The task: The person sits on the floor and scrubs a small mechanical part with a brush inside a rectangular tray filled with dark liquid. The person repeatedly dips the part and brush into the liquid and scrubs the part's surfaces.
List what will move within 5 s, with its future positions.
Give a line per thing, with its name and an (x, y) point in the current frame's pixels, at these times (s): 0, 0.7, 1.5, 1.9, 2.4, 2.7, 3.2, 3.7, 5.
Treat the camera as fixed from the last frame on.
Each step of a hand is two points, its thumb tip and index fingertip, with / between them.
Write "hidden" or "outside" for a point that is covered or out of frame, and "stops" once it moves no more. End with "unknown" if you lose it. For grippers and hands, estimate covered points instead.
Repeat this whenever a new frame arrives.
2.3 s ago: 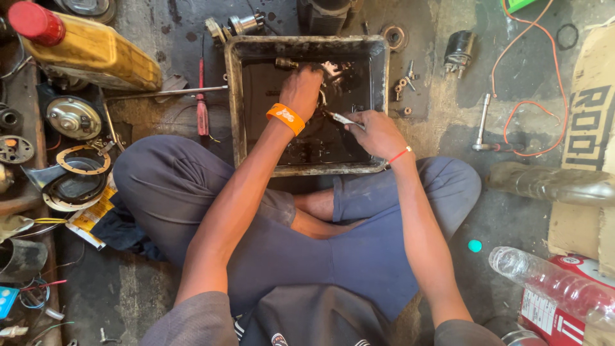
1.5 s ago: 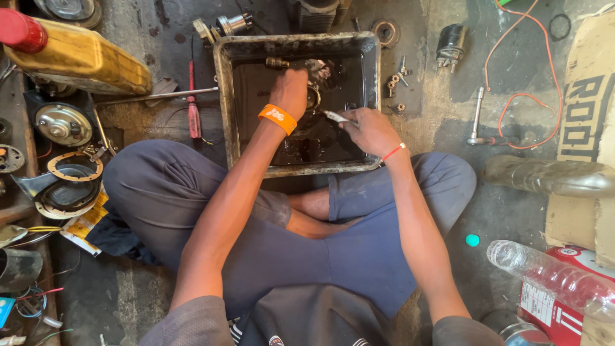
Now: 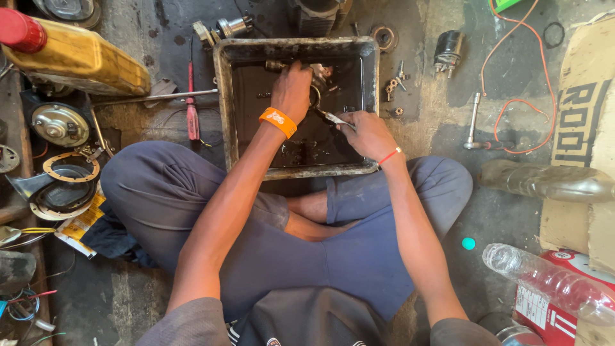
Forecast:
left hand: (301, 89)/(306, 78) (295, 91)/(299, 75) (295, 89)/(299, 78) (297, 82)/(300, 74) (295, 79)/(298, 65) (299, 75)/(300, 76) (301, 78)/(302, 77) (298, 79)/(301, 77) (293, 82)/(295, 81)

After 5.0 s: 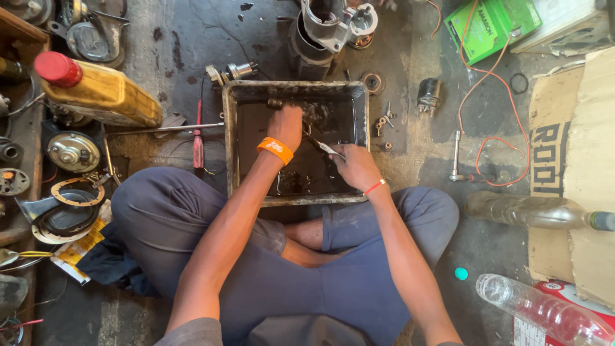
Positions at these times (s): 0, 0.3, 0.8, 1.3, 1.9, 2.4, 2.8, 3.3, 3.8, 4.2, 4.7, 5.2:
small white-handled cleaning brush: (328, 149) (325, 153) (327, 150) (325, 150) (325, 149) (322, 152) (329, 145) (328, 148) (328, 146) (326, 147) (314, 147) (320, 146)

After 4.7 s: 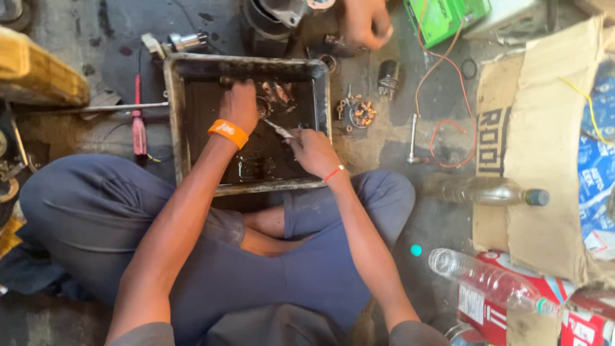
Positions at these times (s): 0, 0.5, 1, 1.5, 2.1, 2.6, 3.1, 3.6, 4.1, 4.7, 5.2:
small white-handled cleaning brush: (283, 132) (290, 130) (294, 133) (293, 132) (298, 126) (300, 128) (300, 129) (303, 131) (298, 131) (300, 124) (299, 125)
small round metal motor part: (258, 108) (265, 111) (269, 112) (269, 107) (271, 110) (272, 113) (273, 115) (278, 116) (275, 115) stops
left hand: (251, 102)/(253, 95) (251, 97)/(254, 96) (257, 101)/(262, 92) (256, 104)/(258, 85) (260, 101)/(262, 95) (257, 103)/(260, 103) (259, 103)/(263, 103) (265, 107)/(267, 108) (265, 98)/(264, 97) (257, 103)/(260, 102) (258, 101)/(261, 101)
right hand: (293, 141)/(293, 137) (301, 136)/(301, 132) (302, 137)/(299, 130) (301, 137)/(301, 129) (306, 134)/(305, 128) (307, 136)/(304, 127) (305, 137)/(302, 131) (309, 139)/(307, 131) stops

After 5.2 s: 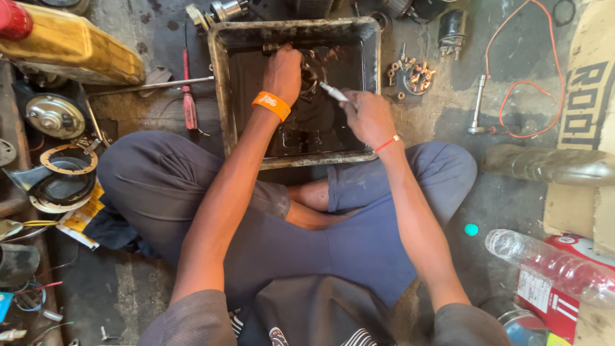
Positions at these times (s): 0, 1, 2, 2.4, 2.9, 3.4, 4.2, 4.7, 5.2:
small round metal motor part: (306, 79) (304, 74) (312, 67) (311, 66) (309, 72) (308, 72) (305, 76) stops
left hand: (292, 64)/(296, 64) (285, 70)/(289, 60) (294, 61)/(296, 51) (299, 59)/(302, 56) (287, 65)/(293, 53) (290, 63)/(296, 57) (298, 60)/(301, 62) (300, 62)/(302, 65) (286, 56)/(290, 58)

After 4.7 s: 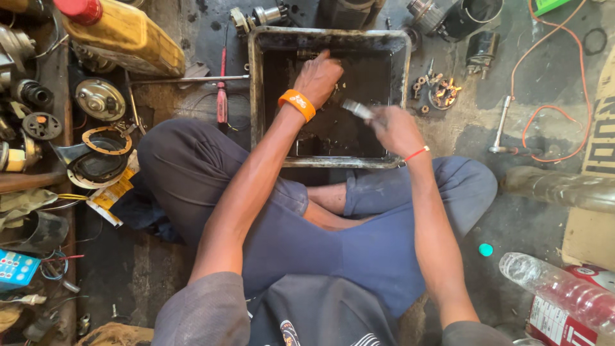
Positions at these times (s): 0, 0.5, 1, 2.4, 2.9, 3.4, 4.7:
small round metal motor part: (332, 90) (334, 87) (329, 86) (336, 85) (332, 85) (338, 76) (331, 84)
left hand: (331, 73)/(332, 76) (318, 67)/(322, 69) (322, 70)/(324, 72) (322, 69)/(325, 69) (324, 65)/(327, 67) (324, 69)/(331, 65) (319, 65)/(321, 67)

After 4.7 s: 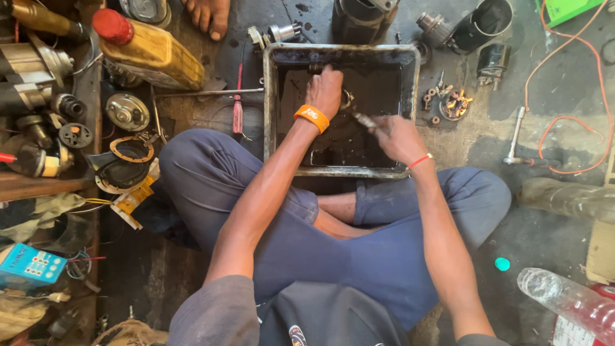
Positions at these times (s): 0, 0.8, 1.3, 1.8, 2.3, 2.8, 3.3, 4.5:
left hand: (332, 81)/(334, 84) (329, 79)/(335, 73) (330, 84)/(333, 76) (330, 85)/(332, 77) (334, 86)/(335, 66) (331, 81)/(335, 77) (332, 82)/(336, 74) (336, 89)/(338, 69)

